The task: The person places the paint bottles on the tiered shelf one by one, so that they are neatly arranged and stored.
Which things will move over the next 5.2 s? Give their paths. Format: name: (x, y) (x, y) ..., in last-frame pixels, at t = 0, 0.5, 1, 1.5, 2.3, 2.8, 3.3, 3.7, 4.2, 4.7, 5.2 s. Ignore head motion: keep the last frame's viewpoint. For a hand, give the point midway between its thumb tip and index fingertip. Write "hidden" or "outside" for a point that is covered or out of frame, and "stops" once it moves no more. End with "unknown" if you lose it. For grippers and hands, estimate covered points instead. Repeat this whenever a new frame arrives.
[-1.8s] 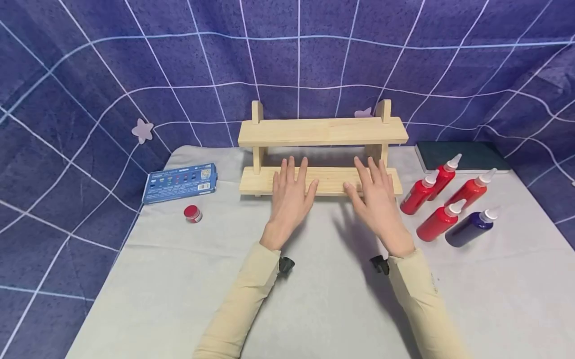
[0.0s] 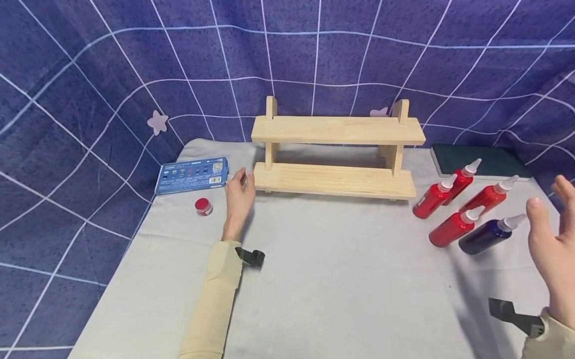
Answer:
dark blue paint bottle: (486, 235) (486, 235) (486, 235) (492, 233) (518, 226) (536, 212) (528, 195) (525, 183) (494, 174) (446, 170) (419, 170)
right hand: (541, 189) (540, 203) (510, 215) (478, 224) (505, 219) (523, 204) (517, 184) (513, 172) (482, 164) (436, 161) (407, 161)

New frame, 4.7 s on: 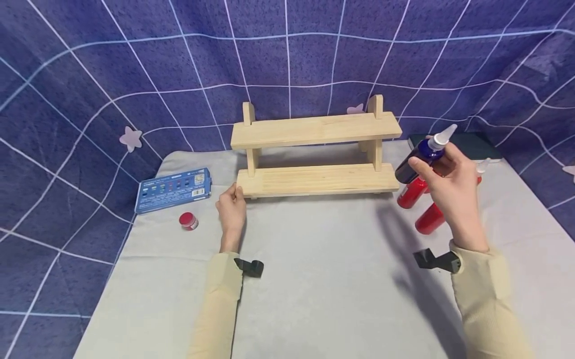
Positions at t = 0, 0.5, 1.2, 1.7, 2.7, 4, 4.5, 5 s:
dark blue paint bottle: (420, 160) (395, 162) (381, 165) stops
right hand: (411, 151) (385, 154) (373, 157) (374, 155) (446, 147) (435, 199) (426, 208) (424, 202)

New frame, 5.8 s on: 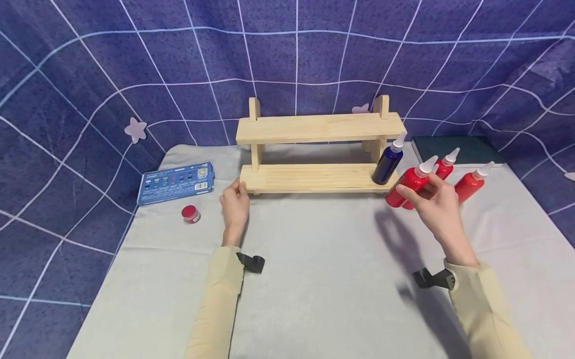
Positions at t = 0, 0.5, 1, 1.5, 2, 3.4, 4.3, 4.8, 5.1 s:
red paint bottle: (407, 186) (385, 176) (367, 170) (363, 166) stops
right hand: (396, 181) (373, 171) (356, 165) (352, 162) (348, 162) (372, 145) (471, 138) (495, 149) (500, 157)

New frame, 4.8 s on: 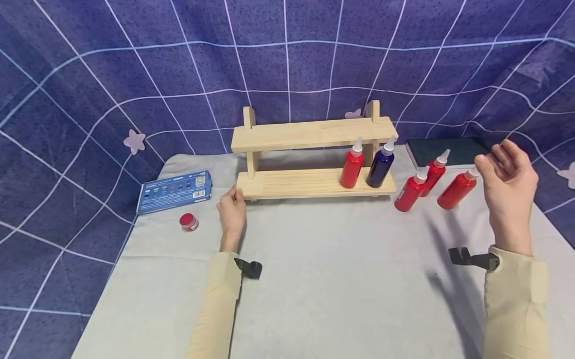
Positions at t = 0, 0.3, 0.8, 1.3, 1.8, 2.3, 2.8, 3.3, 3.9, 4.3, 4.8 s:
orange-red paint bottle: (456, 190) (456, 190) (456, 190) (456, 191) (455, 191) (466, 184) (469, 175) (458, 172) (423, 171) (395, 175) (364, 179)
right hand: (482, 149) (488, 157) (467, 172) (446, 183) (445, 183) (457, 176) (460, 169) (446, 166) (411, 162) (383, 168) (350, 175)

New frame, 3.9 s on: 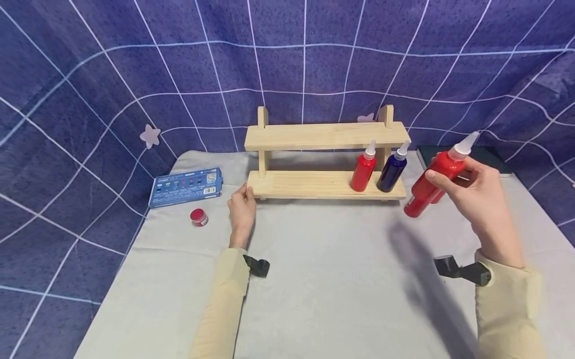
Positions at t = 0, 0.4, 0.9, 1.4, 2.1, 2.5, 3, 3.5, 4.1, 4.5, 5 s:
orange-red paint bottle: (438, 176) (410, 179) (378, 181) (355, 180) (341, 175) (337, 172) stops
right hand: (426, 167) (397, 171) (363, 177) (342, 177) (328, 172) (325, 170) (324, 168) (325, 169) (326, 156) (342, 150) (396, 139)

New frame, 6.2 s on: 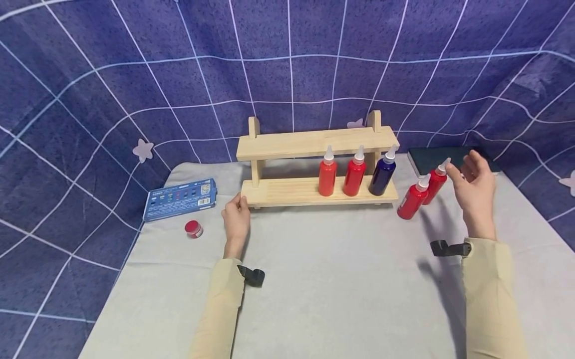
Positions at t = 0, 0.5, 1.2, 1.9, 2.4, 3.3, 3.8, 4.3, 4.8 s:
red paint bottle: (434, 184) (433, 183) (442, 184) (461, 164) (454, 160) (389, 168) (346, 175) (317, 179) (300, 179)
right hand: (456, 157) (432, 175) (435, 176) (454, 154) (446, 148) (380, 157) (336, 168) (307, 174) (290, 174)

